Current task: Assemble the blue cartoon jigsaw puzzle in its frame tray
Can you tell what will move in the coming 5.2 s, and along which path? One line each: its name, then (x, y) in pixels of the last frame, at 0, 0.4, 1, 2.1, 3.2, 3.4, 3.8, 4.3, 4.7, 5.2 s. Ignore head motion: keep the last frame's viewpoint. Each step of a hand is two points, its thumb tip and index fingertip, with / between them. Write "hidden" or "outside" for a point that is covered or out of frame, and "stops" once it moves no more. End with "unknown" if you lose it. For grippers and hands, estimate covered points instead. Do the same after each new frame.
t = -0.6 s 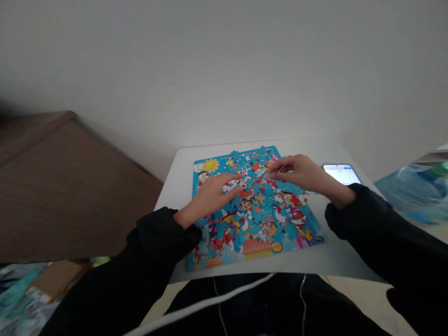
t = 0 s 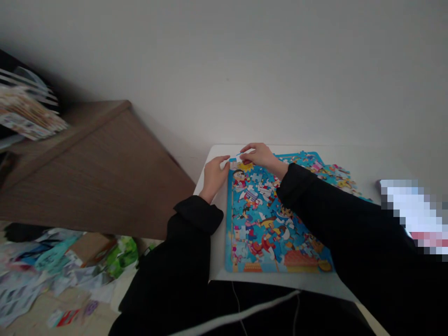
left hand: (228, 162)/(231, 158) (234, 170)/(237, 165) (236, 171)/(240, 167) (236, 173)/(240, 170) (235, 172)/(237, 168) (238, 180)/(236, 177) (240, 192)/(237, 188) stops
right hand: (240, 157)/(240, 154) (238, 161)/(239, 160) (240, 161)/(239, 161) (241, 160)/(239, 161) (273, 190)/(266, 189) (278, 190)/(274, 189) (253, 221)/(241, 208) (278, 206)/(269, 203) (244, 241)/(236, 225) (246, 232)/(239, 219)

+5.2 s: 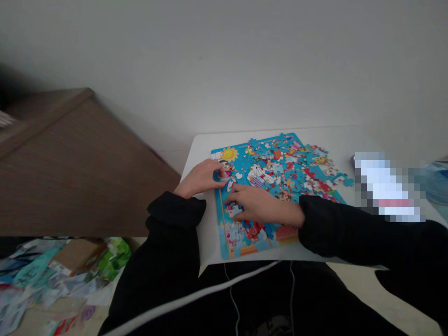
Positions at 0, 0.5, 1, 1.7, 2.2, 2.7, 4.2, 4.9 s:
pile of loose colorful puzzle pieces: (283, 177) (290, 175) (291, 175) (290, 175) (290, 175) (291, 175) (293, 176) (290, 175)
left hand: (226, 181)/(222, 178) (229, 183)/(227, 176) (230, 178)/(229, 176) (234, 178)/(234, 175) (233, 193)/(234, 180) (236, 193)/(239, 181) (269, 185)/(268, 176) (272, 204)/(279, 183)
right hand: (234, 217)/(226, 206) (271, 187)/(268, 181) (307, 166)/(305, 162) (284, 200)/(281, 193) (293, 187)/(293, 178) (306, 183)/(301, 176) (278, 206)/(267, 186) (290, 186)/(279, 170)

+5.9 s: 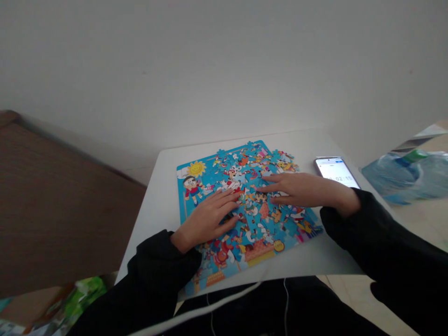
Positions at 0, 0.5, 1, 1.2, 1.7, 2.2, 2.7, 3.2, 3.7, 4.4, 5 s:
blue edge puzzle piece: hidden hidden hidden hidden hidden hidden hidden hidden (254, 167) (231, 189) (229, 197)
left hand: (238, 219)/(240, 207) (243, 227)/(248, 200) (244, 228)/(249, 200) (242, 223)/(247, 201) (238, 211)/(240, 194) (242, 220)/(246, 207) (248, 231)/(252, 215) (239, 215)/(236, 211) (237, 209)/(231, 189) (227, 196)/(228, 187) (231, 199)/(232, 204)
right hand: (270, 198)/(255, 189) (261, 197)/(252, 178) (288, 192)/(275, 177) (300, 209)/(285, 191) (305, 232)/(291, 216) (295, 220)/(289, 205) (295, 224)/(289, 207) (303, 216)/(296, 199) (261, 173)/(259, 171) (237, 191)/(238, 189) (241, 160)/(240, 162)

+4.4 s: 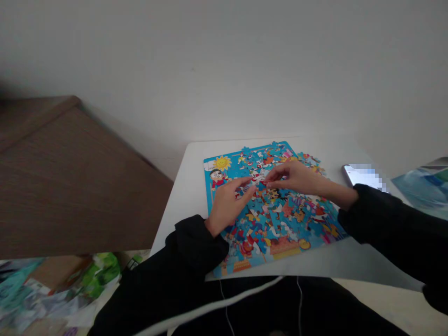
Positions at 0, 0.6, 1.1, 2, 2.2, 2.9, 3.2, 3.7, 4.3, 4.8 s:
blue edge puzzle piece: (259, 183) (256, 191) (249, 185) (220, 180) (210, 188) stops
blue and red puzzle piece: hidden hidden hidden (234, 183) (234, 183) (234, 182) (235, 181) (223, 184) stops
left hand: (256, 189)/(255, 181) (259, 193)/(258, 197) (252, 188)/(253, 185) (226, 183)/(226, 179) (219, 192)/(217, 185) (216, 192)/(214, 188) (217, 189)/(213, 185) (217, 194)/(214, 195) (215, 192)/(212, 190) (220, 195)/(214, 197)
right hand: (266, 185)/(264, 184) (268, 157)/(265, 160) (280, 170)/(272, 165) (268, 183)/(261, 179) (263, 183)/(258, 180) (243, 191)/(242, 183) (243, 187)/(241, 180) (224, 194)/(223, 185) (222, 189)/(222, 183) (223, 185)/(223, 186)

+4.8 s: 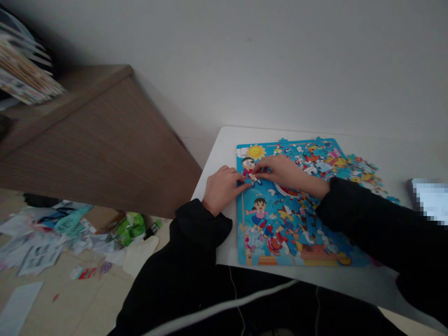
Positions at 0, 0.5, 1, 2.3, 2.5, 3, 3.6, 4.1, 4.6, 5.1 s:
left hand: (250, 184)/(243, 185) (250, 185)/(243, 185) (252, 182)/(244, 180) (253, 157)/(260, 152) stops
right hand: (255, 175)/(253, 176) (254, 175)/(254, 172) (252, 183)/(253, 174) (261, 165)/(259, 166) (265, 163)/(260, 166) (261, 163)/(259, 164) (269, 170)/(259, 171) (329, 165)/(318, 163) (252, 182)/(258, 173) (255, 161)/(256, 163)

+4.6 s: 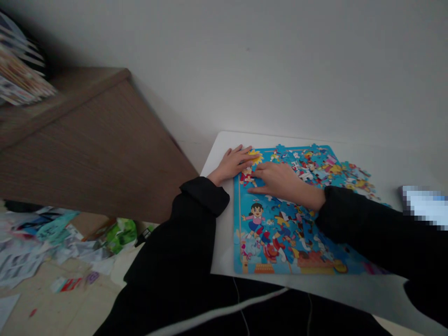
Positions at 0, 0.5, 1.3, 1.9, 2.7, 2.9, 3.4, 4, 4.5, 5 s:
right hand: (250, 188)/(256, 179) (253, 167)/(254, 168) (255, 176)/(252, 169) (256, 172)/(253, 170) (290, 177)/(286, 173) (279, 185)/(280, 176) (307, 184)/(307, 177) (332, 199)/(322, 190) (310, 181)/(307, 174) (338, 203)/(331, 192)

